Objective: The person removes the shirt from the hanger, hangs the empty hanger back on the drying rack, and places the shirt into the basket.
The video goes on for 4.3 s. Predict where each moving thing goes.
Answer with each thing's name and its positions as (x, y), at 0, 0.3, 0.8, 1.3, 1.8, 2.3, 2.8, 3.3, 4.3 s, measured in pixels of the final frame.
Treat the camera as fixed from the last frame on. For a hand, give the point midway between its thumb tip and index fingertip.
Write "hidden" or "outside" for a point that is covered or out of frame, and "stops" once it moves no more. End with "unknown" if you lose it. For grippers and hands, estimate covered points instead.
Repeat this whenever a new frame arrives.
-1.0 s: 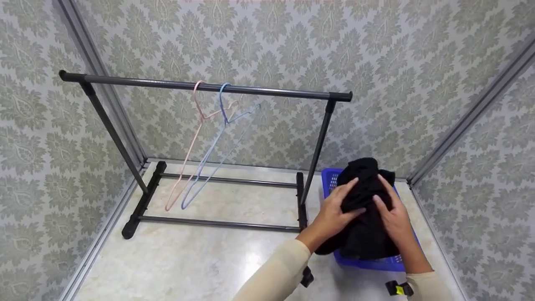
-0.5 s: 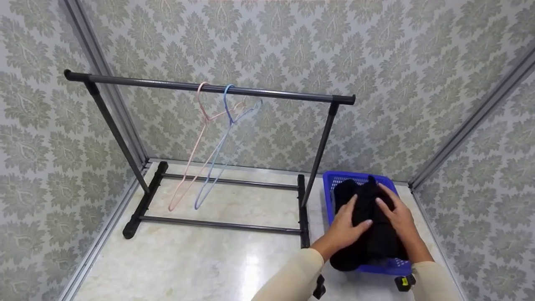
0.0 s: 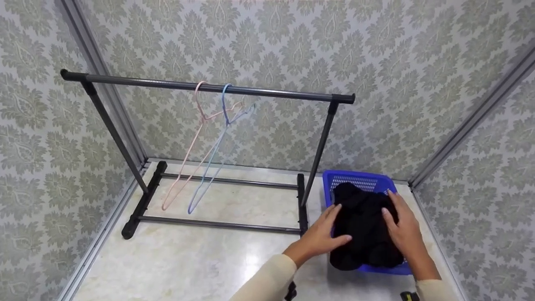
left hand: (340, 217) (317, 221) (296, 218) (288, 217) (282, 217) (280, 217) (270, 216) (253, 221) (240, 219)
right hand: (379, 199) (350, 227) (347, 230) (341, 241) (337, 229) (337, 234) (373, 219) (375, 214) (349, 221)

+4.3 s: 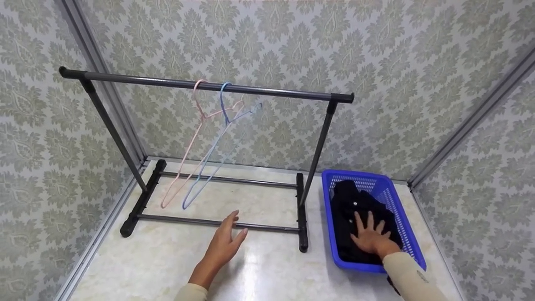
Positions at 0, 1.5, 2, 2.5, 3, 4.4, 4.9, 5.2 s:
left hand: (239, 218) (237, 218) (234, 220) (233, 220) (234, 220) (231, 225) stops
right hand: (347, 221) (341, 202) (338, 210) (341, 205) (371, 209) (366, 232) (358, 252) (356, 249)

